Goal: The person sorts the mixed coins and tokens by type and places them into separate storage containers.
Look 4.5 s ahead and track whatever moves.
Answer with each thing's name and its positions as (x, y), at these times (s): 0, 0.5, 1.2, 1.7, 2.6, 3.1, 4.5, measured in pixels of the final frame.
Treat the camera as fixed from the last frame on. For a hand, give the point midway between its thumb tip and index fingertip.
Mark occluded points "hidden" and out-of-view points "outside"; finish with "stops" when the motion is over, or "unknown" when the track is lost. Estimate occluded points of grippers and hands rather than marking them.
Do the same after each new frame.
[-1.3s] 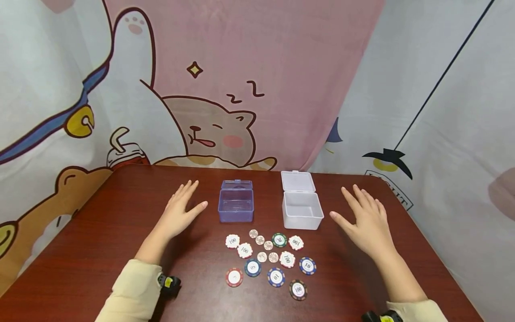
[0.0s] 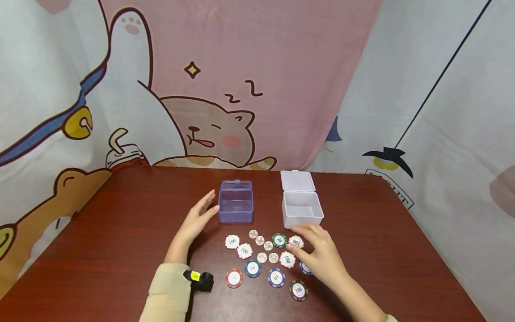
silver coin: (274, 258) (274, 258) (274, 258) (273, 258) (275, 259) (274, 251) (248, 201)
right hand: (294, 238) (278, 253) (278, 258) (278, 260) (283, 257) (283, 249) (257, 200)

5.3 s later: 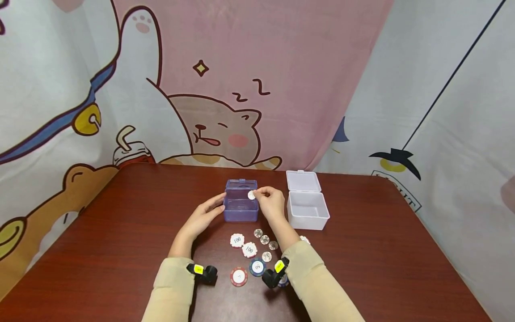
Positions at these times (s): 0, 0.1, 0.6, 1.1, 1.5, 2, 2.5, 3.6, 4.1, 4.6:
silver coin: (252, 195) (252, 195) (251, 196) (249, 215) stops
right hand: (261, 193) (260, 193) (259, 194) (258, 194) (259, 197) (263, 211) (263, 226) (263, 234) (265, 232) (267, 228)

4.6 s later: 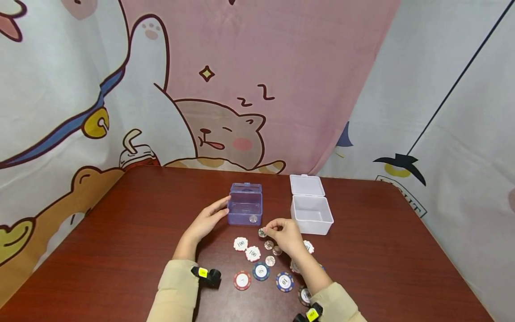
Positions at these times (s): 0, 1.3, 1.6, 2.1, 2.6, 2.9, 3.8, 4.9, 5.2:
silver coin: (262, 233) (257, 198) (257, 197) (255, 196) (250, 214) stops
right hand: (270, 231) (266, 197) (265, 196) (263, 195) (264, 195) (266, 194) (267, 215) (273, 242) (274, 244)

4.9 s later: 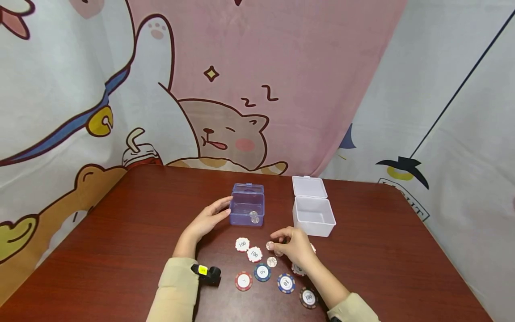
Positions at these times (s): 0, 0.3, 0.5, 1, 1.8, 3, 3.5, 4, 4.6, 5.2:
silver coin: (270, 246) (270, 246) (271, 246) (271, 246) (270, 246) (266, 223) (262, 209) (259, 199) stops
right hand: (275, 243) (276, 244) (275, 246) (275, 247) (278, 245) (274, 223) (271, 208) (268, 198) stops

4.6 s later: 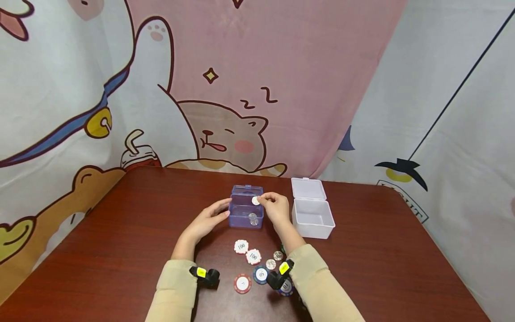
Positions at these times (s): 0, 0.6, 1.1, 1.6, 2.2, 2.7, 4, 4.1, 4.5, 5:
silver coin: (256, 200) (255, 200) (253, 215) stops
right hand: (264, 198) (263, 199) (265, 197) (266, 203) (271, 220) (278, 237) (282, 257) stops

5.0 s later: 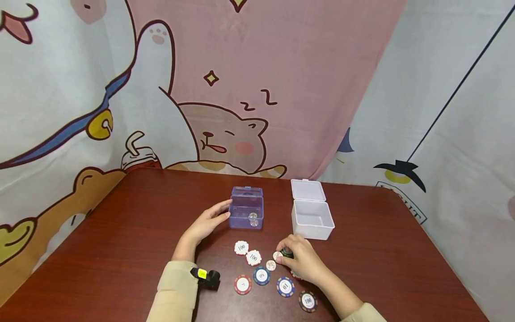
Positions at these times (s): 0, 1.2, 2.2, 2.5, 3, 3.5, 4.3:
silver coin: (278, 257) (269, 244) (259, 217) (257, 207) (257, 203) (256, 202) (245, 221)
right hand: (282, 258) (278, 242) (268, 216) (266, 206) (264, 201) stops

